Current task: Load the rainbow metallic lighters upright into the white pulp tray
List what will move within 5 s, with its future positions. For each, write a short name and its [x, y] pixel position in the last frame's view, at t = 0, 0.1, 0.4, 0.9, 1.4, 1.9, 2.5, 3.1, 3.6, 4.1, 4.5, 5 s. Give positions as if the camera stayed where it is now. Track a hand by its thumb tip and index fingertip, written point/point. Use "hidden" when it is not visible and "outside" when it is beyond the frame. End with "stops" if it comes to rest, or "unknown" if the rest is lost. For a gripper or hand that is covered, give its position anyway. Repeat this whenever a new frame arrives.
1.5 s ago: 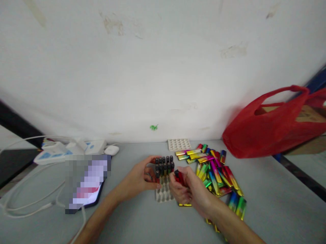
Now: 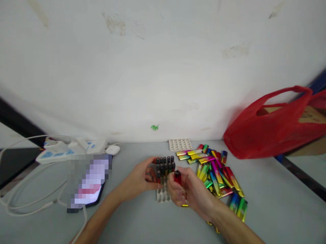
red and gold metallic lighter: [178, 179] [178, 180] [178, 180] [178, 179] [175, 179] [177, 180] [178, 181] [178, 178] [167, 179] [163, 178] stops
right hand: [175, 168]/[181, 188] [175, 169]/[181, 188] [172, 172]/[178, 186] [173, 169]/[179, 187] [174, 167]/[176, 187] [173, 170]/[178, 188] [173, 175]/[180, 188] [179, 166]/[169, 172] [165, 184]/[162, 176] [163, 184]/[160, 176] [164, 182]/[160, 173] [164, 182]/[160, 173]

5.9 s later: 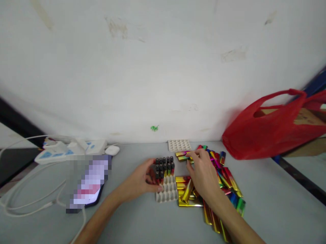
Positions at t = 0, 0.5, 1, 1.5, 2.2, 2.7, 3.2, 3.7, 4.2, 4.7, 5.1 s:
red and gold metallic lighter: [183, 179] [183, 179] [184, 165] [191, 159] [187, 151] [188, 155] [190, 158] [190, 161] [189, 163] [186, 168] [185, 171]
right hand: [190, 160]/[186, 157] [181, 180]/[183, 178] [182, 165]/[185, 167] [189, 150]/[191, 155] [186, 157]/[185, 153] [184, 154]/[186, 165] [184, 159]/[185, 160] [185, 155]/[187, 168] [188, 151]/[188, 171] [184, 158]/[187, 176] [181, 163]/[188, 178]

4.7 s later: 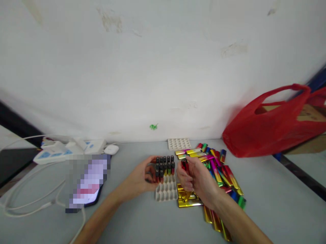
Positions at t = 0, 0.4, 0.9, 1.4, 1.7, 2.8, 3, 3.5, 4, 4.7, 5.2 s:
red and gold metallic lighter: [185, 167] [185, 170] [183, 171] [184, 170] [184, 171] [175, 166] [168, 173] [166, 176] stops
right hand: [183, 156]/[186, 174] [180, 162]/[187, 177] [178, 166]/[186, 179] [180, 160]/[185, 177] [179, 162]/[186, 177] [178, 164]/[171, 164] [169, 174]/[168, 170] [165, 182]/[162, 175] [166, 180]/[163, 174] [188, 158]/[184, 153] [188, 165]/[182, 156]

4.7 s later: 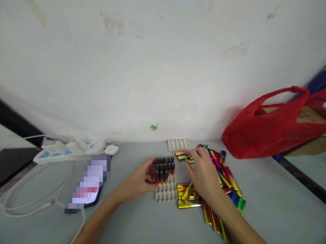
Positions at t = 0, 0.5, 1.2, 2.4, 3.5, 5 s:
blue, green and gold metallic lighter: [192, 160] [190, 159] [183, 165] [193, 164] [188, 160] [191, 162]
right hand: [189, 159]/[184, 154] [188, 166]/[182, 157] [185, 174]/[181, 168] [190, 157]/[185, 157] [183, 155]/[182, 158] [188, 149]/[189, 169]

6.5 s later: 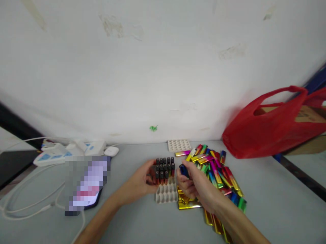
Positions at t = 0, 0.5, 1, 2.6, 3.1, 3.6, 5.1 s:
blue, green and gold metallic lighter: [185, 172] [185, 172] [185, 172] [178, 165] [171, 177] stops
gold metallic lighter: [187, 196] [187, 196] [187, 196] [187, 196] [187, 196] hidden [188, 188]
right hand: [179, 162]/[185, 179] [179, 164]/[184, 178] [179, 165]/[184, 179] [179, 161]/[176, 165] [169, 179]/[168, 176] [170, 178]/[168, 174] [182, 195]/[184, 185]

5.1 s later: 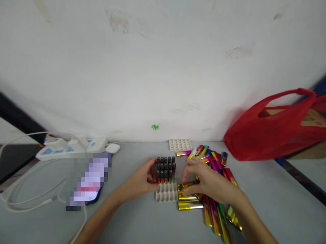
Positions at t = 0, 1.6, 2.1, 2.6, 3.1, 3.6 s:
gold metallic lighter: [190, 188] [189, 169] [187, 171] [187, 172] [188, 169] [185, 171]
right hand: [182, 195]/[185, 185] [188, 156]/[189, 179] [184, 159]/[185, 174] [187, 157]/[182, 176] [189, 154]/[187, 182] [185, 158]/[186, 183]

